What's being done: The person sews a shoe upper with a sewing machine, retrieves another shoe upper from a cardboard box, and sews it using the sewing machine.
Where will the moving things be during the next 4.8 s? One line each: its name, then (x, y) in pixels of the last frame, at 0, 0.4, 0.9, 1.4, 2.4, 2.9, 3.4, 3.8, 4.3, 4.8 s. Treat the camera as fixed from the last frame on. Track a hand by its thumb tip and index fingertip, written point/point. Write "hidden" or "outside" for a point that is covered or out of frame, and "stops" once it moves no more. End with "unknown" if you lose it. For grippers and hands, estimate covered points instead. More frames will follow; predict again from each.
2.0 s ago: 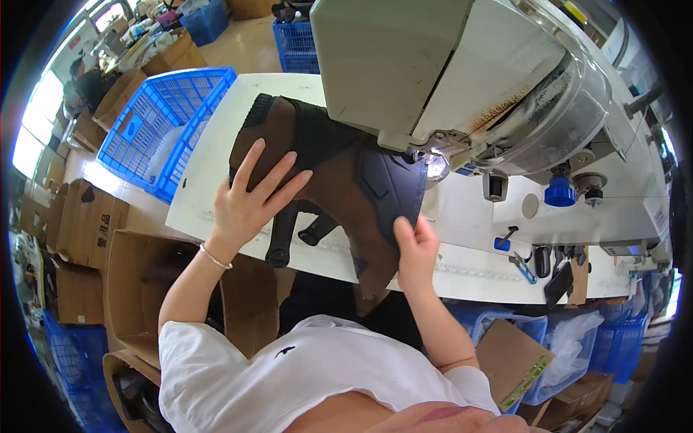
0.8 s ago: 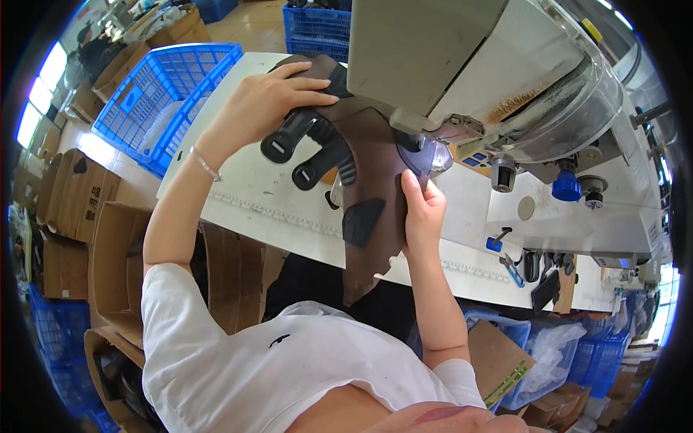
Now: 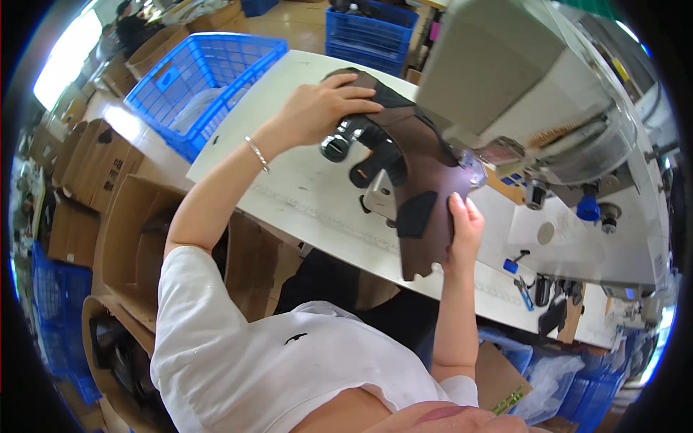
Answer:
brown and black boot upper: (417, 152) (189, 129) (90, 391) hidden hidden hidden hidden hidden hidden hidden
brown and black boot upper: hidden hidden hidden hidden (168, 229) (154, 172) (267, 119) stops
brown and black boot upper: hidden hidden hidden hidden (231, 285) (231, 285) (231, 285) (245, 286) (162, 233) (356, 266)
left hand: (345, 116)/(377, 108) (147, 193)/(143, 163) (124, 407)/(115, 414) (157, 274)/(149, 267) (175, 260)/(171, 262) (165, 190)/(158, 206) (193, 200)/(192, 196) (249, 308)/(243, 306) (167, 268)/(166, 265) (265, 264)/(278, 248)
right hand: (456, 197)/(446, 194) (503, 177)/(489, 166) (497, 170)/(472, 157) (509, 174)/(494, 161) unknown

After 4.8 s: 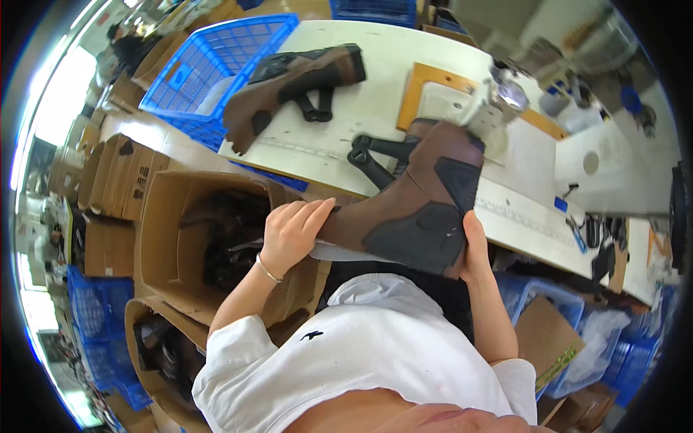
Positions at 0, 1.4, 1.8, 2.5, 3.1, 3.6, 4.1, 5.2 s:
brown and black boot upper: (412, 206) (493, 233) (507, 215) (525, 200) (529, 159) (505, 132) stops
left hand: (313, 221)/(326, 201) (466, 222)/(479, 179) (493, 202)/(498, 194) (512, 163)/(511, 179) (504, 107)/(506, 125) (457, 94)/(464, 105) (464, 108)/(464, 111) (466, 100)/(472, 115)
right hand: (472, 211)/(452, 199) (510, 237)/(519, 211) (605, 217)/(614, 207) unknown

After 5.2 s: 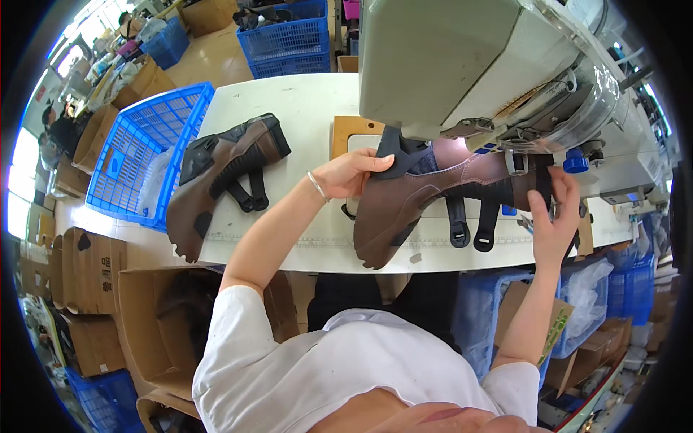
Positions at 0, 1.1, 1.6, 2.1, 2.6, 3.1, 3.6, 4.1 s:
left hand: (393, 156)/(403, 166) (388, 152)/(392, 140) (390, 154)/(393, 149) (390, 153)/(393, 156) (392, 155)/(393, 161) (389, 159)/(395, 165) (414, 176)/(416, 180) (409, 168)/(411, 185)
right hand: (528, 194)/(545, 172) (487, 205)/(498, 191) (495, 197)/(505, 184) (497, 187)/(507, 174) (507, 170)/(512, 156) (497, 186)/(495, 173) (479, 161)/(480, 146) (507, 164)/(520, 150)

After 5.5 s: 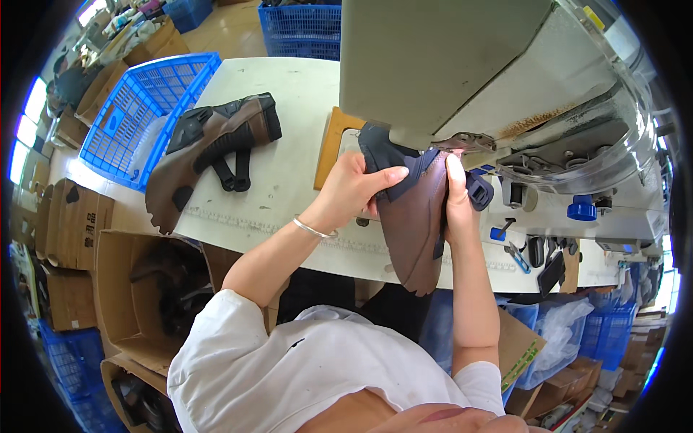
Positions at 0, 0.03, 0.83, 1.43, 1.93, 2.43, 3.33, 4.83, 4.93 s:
brown and black boot upper: (414, 195) (413, 196) (420, 196) (425, 192) (423, 189) (420, 175) (426, 168) (335, 192) (334, 199)
left hand: (405, 171)/(392, 192) (403, 172)/(392, 192) (405, 158)/(399, 173) (401, 149)/(404, 161) (388, 143)/(390, 161) (384, 143)/(395, 145) (385, 145)/(391, 149) (256, 160)/(243, 126) (265, 193)/(267, 156)
right hand: (455, 156)/(433, 155) (454, 156)/(432, 154) (456, 154)/(434, 159) (450, 150)/(445, 146) (446, 199)/(459, 172) (445, 208)/(440, 184) (456, 192)/(449, 170) (414, 202)/(409, 188) (403, 202)/(394, 193)

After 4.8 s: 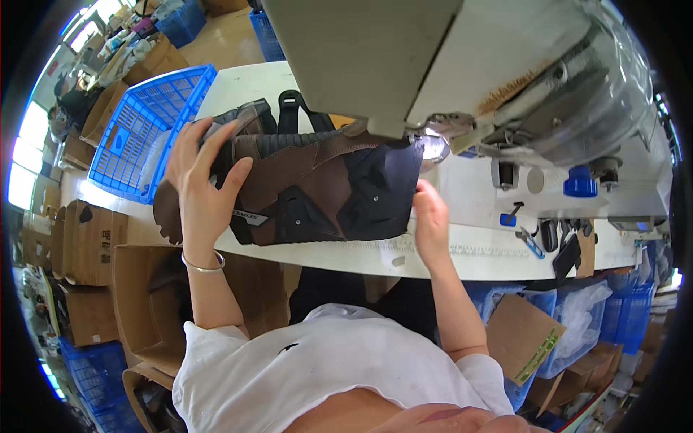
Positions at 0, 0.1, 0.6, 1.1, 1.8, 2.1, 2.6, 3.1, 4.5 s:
brown and black boot upper: (330, 189) (330, 196) (344, 217) (364, 225) (357, 229) (362, 224) (402, 225) (408, 223) (415, 216)
left hand: (250, 165)/(235, 135) (258, 196)/(259, 160) (275, 246)/(288, 226) (309, 329)/(319, 258) (266, 262)/(307, 247) (283, 286)/(317, 252) (386, 368)/(392, 301) (398, 337)/(405, 301) (383, 285)/(400, 262)
right hand: (414, 192)/(408, 179) (402, 193)/(393, 185) (419, 190)/(408, 190) (434, 179)/(428, 183) (426, 171)/(435, 190) (430, 169)/(436, 184) (445, 159)/(448, 167) (445, 160)/(450, 158) (453, 149)/(457, 142)

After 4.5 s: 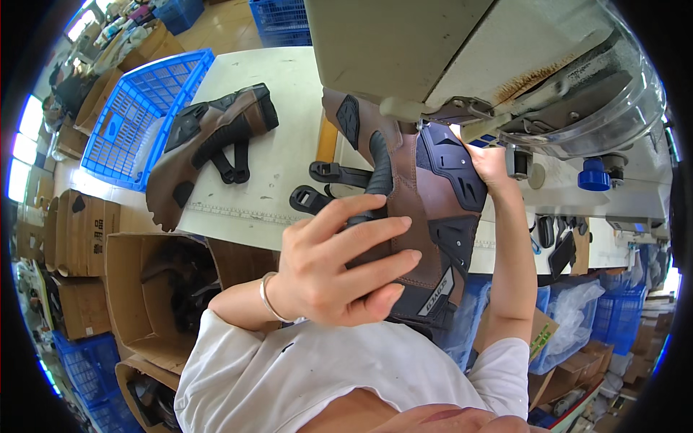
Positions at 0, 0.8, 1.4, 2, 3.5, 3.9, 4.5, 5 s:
brown and black boot upper: (417, 206) (373, 200) (375, 196) (376, 175) (369, 145) (371, 140) stops
left hand: (389, 276)/(405, 252) (381, 292)/(375, 279) (389, 280)/(378, 267) (396, 257)/(377, 237) (292, 119)/(288, 84) (297, 102)/(293, 88) (297, 84)/(298, 72) (299, 74)/(298, 64)
right hand: (455, 140)/(458, 133) (453, 152)/(455, 143) (462, 135)/(452, 140) (460, 138)/(456, 139) (463, 152)/(452, 149) (454, 163)/(441, 157) (446, 170)/(431, 167) (446, 164)/(430, 161)

